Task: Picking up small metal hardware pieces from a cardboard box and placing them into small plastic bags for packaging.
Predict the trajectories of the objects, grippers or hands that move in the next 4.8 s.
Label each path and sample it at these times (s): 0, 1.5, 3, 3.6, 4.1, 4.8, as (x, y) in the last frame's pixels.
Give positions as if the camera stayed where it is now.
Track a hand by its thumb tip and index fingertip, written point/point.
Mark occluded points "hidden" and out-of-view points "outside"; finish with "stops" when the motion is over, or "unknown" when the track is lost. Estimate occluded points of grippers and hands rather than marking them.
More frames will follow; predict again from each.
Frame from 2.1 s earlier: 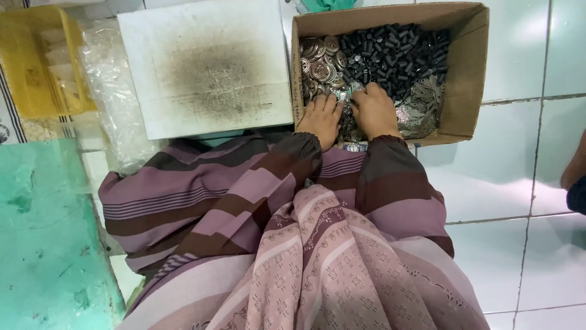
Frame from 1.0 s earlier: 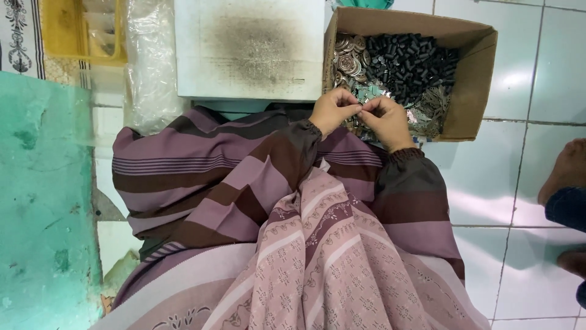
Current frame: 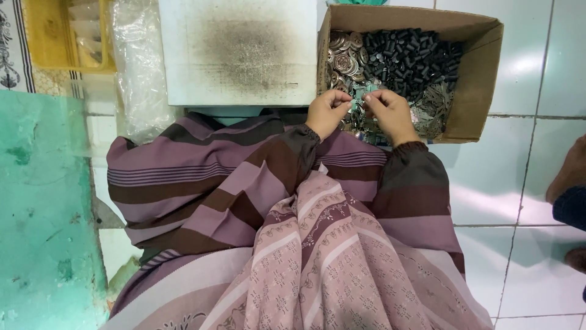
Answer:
small flat silver metal tag: (353, 102) (292, 110) (253, 63) stops
small flat silver metal tag: (364, 98) (371, 98) (264, 66) stops
left hand: (349, 103)/(350, 99) (291, 111)/(292, 107) (244, 58)/(249, 53) (333, 110)/(334, 109) (356, 113)/(353, 114) (361, 103)/(359, 105)
right hand: (366, 96)/(364, 99) (372, 101)/(374, 96) (273, 63)/(265, 58) (384, 119)/(385, 110) (371, 115)/(369, 109) (371, 114)/(374, 110)

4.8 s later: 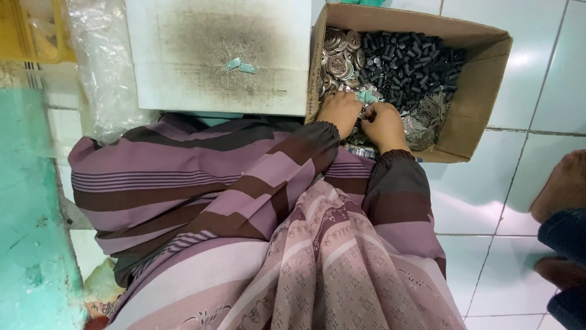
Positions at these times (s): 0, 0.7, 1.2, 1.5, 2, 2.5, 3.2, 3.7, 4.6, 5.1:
small flat silver metal tag: hidden (345, 112) (240, 83) (238, 78) (233, 74) stops
small flat silver metal tag: (364, 111) (369, 106) (260, 86) (249, 75) stops
small flat silver metal tag: hidden hidden hidden hidden hidden hidden hidden hidden (353, 109) (238, 81)
small flat silver metal tag: hidden hidden hidden hidden hidden hidden hidden (375, 104) (374, 102) (258, 89)
left hand: (355, 109)/(353, 111) (336, 114)/(342, 109) (232, 84)/(235, 80) (227, 76)/(230, 76) (242, 90)/(239, 86) (345, 106)/(345, 108) (354, 93)/(350, 99) (356, 92)/(352, 99) (343, 112)/(352, 105) (237, 85)/(242, 79)
right hand: (364, 121)/(368, 117) (368, 111)/(374, 106) (267, 89)/(264, 84) (255, 79)/(253, 74) (265, 94)/(261, 88) (395, 113)/(396, 108) (371, 109)/(375, 106) (377, 110)/(377, 108) (377, 104)/(378, 99) (261, 91)/(260, 86)

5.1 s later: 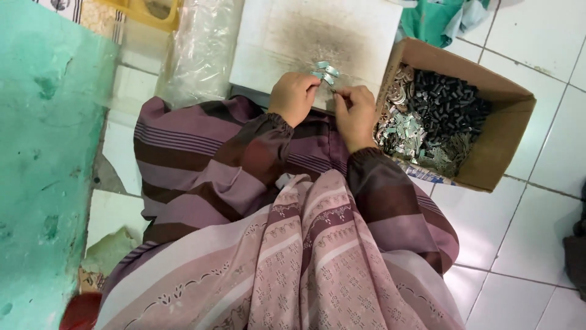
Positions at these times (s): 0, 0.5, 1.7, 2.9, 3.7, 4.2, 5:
small flat silver metal tag: hidden hidden hidden (416, 135) (428, 130) (393, 109) (329, 79)
small flat silver metal tag: hidden hidden hidden hidden (392, 128) (384, 113) (319, 82)
left hand: (314, 86)/(319, 82) (315, 82)/(315, 81) (397, 126)/(392, 134) (402, 136)/(401, 145) (391, 133)/(390, 133) (385, 113)/(384, 109) (313, 81)/(313, 84)
right hand: (335, 95)/(337, 91) (336, 86)/(336, 82) (412, 138)/(414, 132) (415, 143)/(415, 140) (431, 131)/(434, 132) (393, 112)/(394, 112) (334, 83)/(335, 79)

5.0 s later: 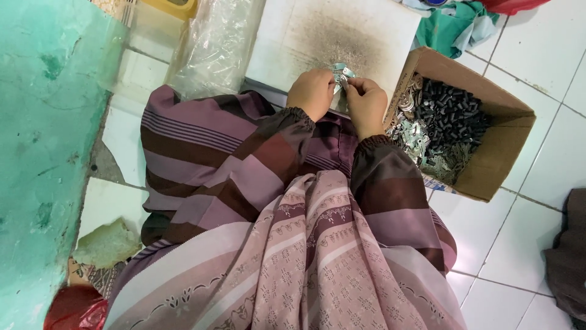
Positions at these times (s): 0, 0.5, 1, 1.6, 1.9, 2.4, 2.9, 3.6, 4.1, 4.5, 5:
small flat silver metal tag: (336, 84) (372, 100) hidden hidden hidden hidden hidden hidden hidden hidden hidden
small flat silver metal tag: hidden hidden hidden hidden hidden hidden hidden hidden (424, 142) (375, 113) (355, 78)
small flat silver metal tag: hidden hidden hidden hidden hidden (423, 137) (425, 136) (425, 138) (436, 139) (398, 117) (364, 87)
left hand: (331, 83)/(330, 86) (369, 101)/(369, 100) (420, 136)/(412, 143) (405, 135)/(401, 140) (407, 135)/(404, 138) (408, 135)/(403, 137) (407, 134)/(402, 137) (406, 141)/(405, 139) (419, 142)/(412, 146) (371, 114)/(372, 112) (352, 69)/(346, 77)
right hand: (350, 86)/(350, 82) (404, 111)/(406, 105) (429, 149)/(429, 144) (417, 137)/(421, 134) (416, 138)/(419, 137) (421, 139)/(420, 139) (424, 139)/(423, 139) (424, 139)/(423, 139) (437, 142)/(435, 140) (401, 120)/(403, 118) (365, 91)/(366, 88)

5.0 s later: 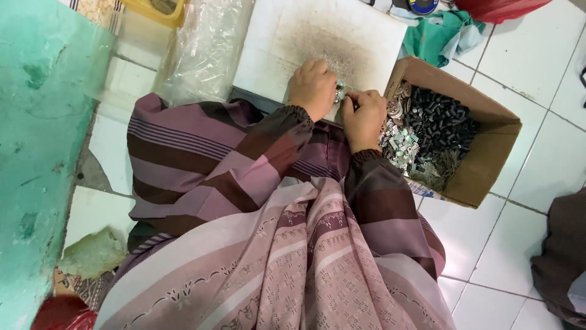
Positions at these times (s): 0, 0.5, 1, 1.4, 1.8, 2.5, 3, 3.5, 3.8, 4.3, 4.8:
small flat silver metal tag: hidden hidden hidden hidden hidden (414, 140) (322, 98) (323, 78) (324, 77) hidden hidden
small flat silver metal tag: hidden hidden hidden hidden hidden (419, 140) (381, 127) (344, 87) stops
left hand: (334, 78)/(328, 86) (383, 111)/(380, 110) (402, 139)/(394, 147) (404, 132)/(394, 142) (397, 133)/(389, 140) (404, 144)/(407, 143) (322, 100)/(322, 99) (319, 76)/(315, 82) (318, 74)/(317, 77) (360, 114)/(359, 117) (415, 138)/(409, 147)
right hand: (347, 100)/(349, 97) (418, 137)/(415, 131) (402, 147)/(403, 140) (399, 141)/(399, 140) (398, 144)/(402, 139) (419, 142)/(421, 139) (380, 129)/(383, 126) (350, 89)/(350, 89) (351, 89)/(349, 85) (380, 125)/(381, 118) (421, 154)/(423, 149)

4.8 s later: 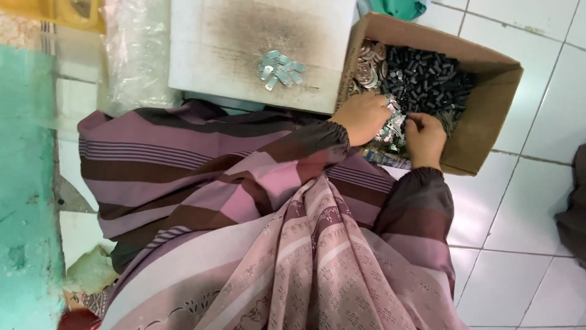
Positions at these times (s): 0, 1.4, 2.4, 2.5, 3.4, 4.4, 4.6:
small flat silver metal tag: hidden hidden (376, 125) (361, 108) (285, 46) (282, 53) (282, 53)
small flat silver metal tag: hidden hidden (394, 102) (376, 96) (294, 51) (296, 58) (296, 58)
left hand: (387, 108)/(384, 119) (377, 116)/(370, 127) (374, 123)/(373, 127) (354, 110)/(364, 109) (275, 40)/(282, 47) (384, 126)/(385, 127) (382, 124)/(379, 125)
right hand: (408, 121)/(410, 115) (391, 112)/(395, 108) (396, 108)/(396, 102) (380, 101)/(381, 95) (302, 53)/(296, 45) (408, 130)/(406, 123) (405, 127)/(400, 121)

